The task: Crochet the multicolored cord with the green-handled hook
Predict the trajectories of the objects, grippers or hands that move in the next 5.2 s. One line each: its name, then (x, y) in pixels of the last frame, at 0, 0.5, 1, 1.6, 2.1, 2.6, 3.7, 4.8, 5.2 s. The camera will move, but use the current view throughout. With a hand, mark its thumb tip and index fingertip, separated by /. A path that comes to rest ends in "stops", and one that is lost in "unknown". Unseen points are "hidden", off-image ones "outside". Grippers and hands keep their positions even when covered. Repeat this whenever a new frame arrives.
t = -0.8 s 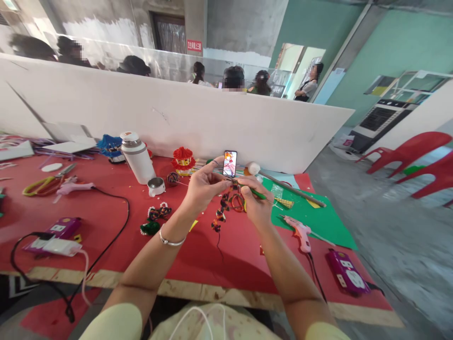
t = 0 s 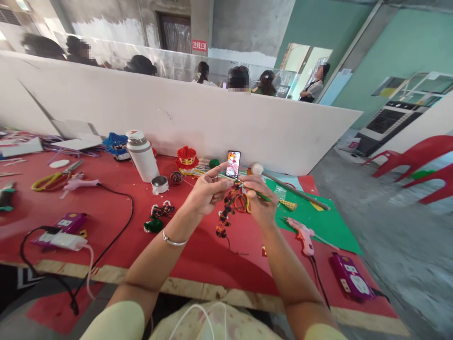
green-handled crochet hook: (260, 195) (261, 193) (264, 195) (269, 199) (264, 200) (264, 195) (261, 201) (259, 198) (269, 189)
left hand: (235, 183)/(232, 162) (236, 185)/(235, 161) (236, 187)/(233, 162) (235, 191)/(239, 168) (248, 194)/(244, 170) (237, 185)/(234, 169) (229, 180)/(231, 170) (228, 186)/(233, 174) (231, 189)/(237, 181)
right hand: (247, 192)/(244, 185) (251, 195)/(246, 187) (251, 196)/(246, 189) (255, 204)/(251, 196) (248, 195)/(245, 188) (250, 189)/(245, 184) (244, 193)/(239, 190) (236, 202)/(231, 197) (255, 188)/(248, 190)

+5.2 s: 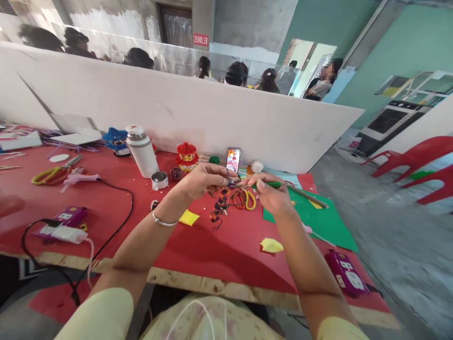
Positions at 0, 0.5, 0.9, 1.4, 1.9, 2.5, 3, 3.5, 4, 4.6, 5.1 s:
green-handled crochet hook: (269, 185) (260, 191) (257, 195) (249, 203) (264, 195) (257, 188) (258, 189) (259, 188) (264, 190) (271, 193) (263, 193)
multicolored crocheted cord: (221, 204) (224, 201) (225, 208) (227, 199) (212, 201) (228, 202) (227, 205) (222, 204) (221, 207) (225, 211) (227, 199)
left hand: (231, 184)/(237, 177) (237, 187)/(240, 180) (237, 185)/(235, 171) (240, 180)/(235, 167) (229, 186)/(234, 177) (238, 185)/(239, 176) (240, 185)/(237, 169) (238, 185)/(238, 170) (232, 189)/(239, 178) (233, 195)/(244, 187) (241, 185)/(239, 174)
right hand: (255, 183)/(248, 186) (244, 187)/(238, 185) (242, 189)/(237, 184) (234, 190)/(233, 185) (246, 193)/(242, 187) (249, 183)/(243, 182) (249, 182)/(241, 179) (250, 182)/(245, 180) (253, 188)/(248, 185) (259, 195)/(253, 193) (254, 187)/(248, 184)

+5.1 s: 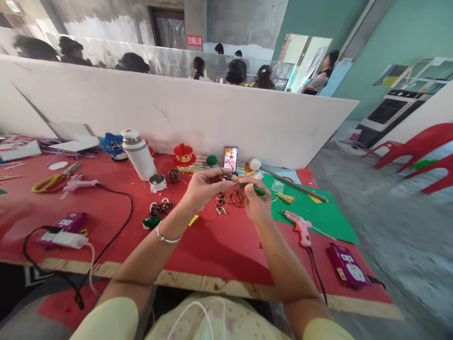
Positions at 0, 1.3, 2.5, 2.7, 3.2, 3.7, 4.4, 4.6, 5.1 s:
green-handled crochet hook: (256, 189) (254, 186) (253, 179) (256, 178) (243, 206) (257, 181) (242, 198) (247, 195) (255, 197)
multicolored crocheted cord: (222, 197) (225, 203) (216, 210) (217, 200) (222, 204) (213, 205) (221, 198) (226, 204) (218, 210)
left hand: (234, 182)/(232, 171) (232, 189)/(229, 158) (223, 183)/(226, 167) (221, 184)/(224, 165) (222, 181)/(225, 169) (227, 187)/(230, 175) (229, 181)/(226, 167) (229, 185)/(226, 168) (223, 187)/(225, 173)
right hand: (247, 184)/(242, 181) (245, 180)/(239, 181) (245, 178)/(238, 181) (245, 177)/(237, 181) (222, 198)/(223, 190) (252, 180)/(238, 185) (231, 190)/(227, 183) (231, 190)/(227, 184) (233, 195)/(229, 186)

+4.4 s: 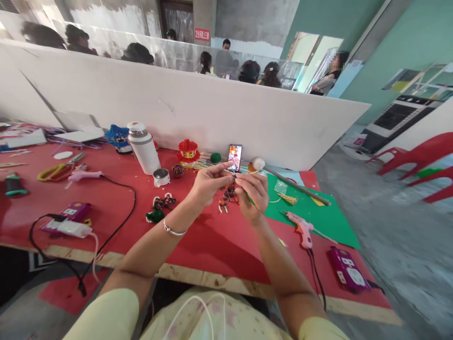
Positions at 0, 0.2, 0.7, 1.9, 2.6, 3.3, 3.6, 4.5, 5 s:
green-handled crochet hook: (249, 196) (254, 194) (263, 197) (260, 193) (271, 185) (258, 196) (259, 195) (267, 180) (265, 180)
multicolored crocheted cord: (228, 195) (232, 202) (225, 207) (233, 194) (220, 205) (231, 197) (238, 200) (234, 200) (241, 198)
left hand: (237, 179)/(234, 164) (236, 183)/(233, 166) (230, 184)/(232, 171) (235, 181)/(235, 171) (235, 193)/(238, 188) (236, 182)/(239, 177) (240, 185)/(239, 178) (240, 185)/(236, 158) (236, 185)/(231, 153)
right hand: (238, 188)/(234, 181) (238, 188)/(234, 182) (240, 194)/(237, 184) (243, 187)/(240, 180) (260, 188)/(247, 189) (243, 190)/(238, 186) (245, 188)/(242, 181) (260, 174)/(253, 175) (259, 176)/(252, 178)

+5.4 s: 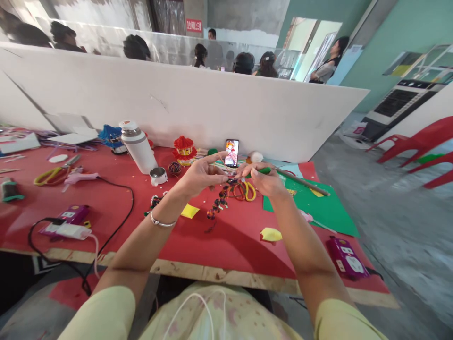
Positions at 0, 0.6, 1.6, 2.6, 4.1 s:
green-handled crochet hook: (263, 171) (264, 173) (254, 194) (252, 191) (264, 183)
multicolored crocheted cord: (221, 199) (219, 197) (228, 202) (229, 189) (216, 205)
left hand: (229, 179)/(230, 153) (228, 177)/(228, 154) (225, 179)/(227, 151) (231, 179)/(232, 158) (220, 183)/(230, 166)
right hand: (251, 171)/(246, 176) (247, 173)/(241, 178) (233, 191)/(229, 186) (236, 186)/(232, 179) (246, 187)/(242, 180)

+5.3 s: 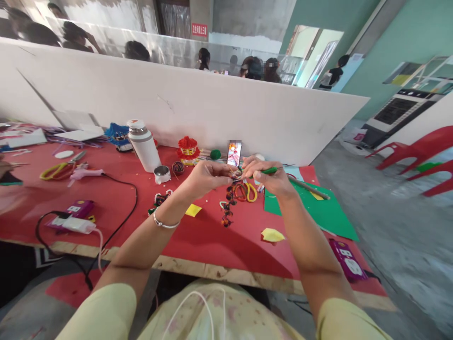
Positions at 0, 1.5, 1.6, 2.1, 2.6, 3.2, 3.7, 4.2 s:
green-handled crochet hook: (265, 172) (249, 196) (250, 195) (267, 178) (251, 193) (268, 178) (259, 185) (249, 201)
multicolored crocheted cord: (229, 200) (234, 192) (235, 187) (220, 202) (236, 200) (220, 202) (235, 199) (226, 197)
left hand: (235, 182)/(240, 171) (238, 174)/(235, 160) (238, 173)/(239, 165) (228, 180)/(235, 174) (236, 176)/(236, 162) (227, 181)/(233, 179) (239, 180)/(243, 176) (234, 178)/(237, 167)
right hand: (252, 175)/(246, 178) (236, 181)/(235, 175) (239, 181)/(239, 175) (250, 180)/(245, 179) (236, 181)/(234, 176) (250, 183)/(245, 178) (247, 177)/(242, 173) (235, 185)/(232, 179)

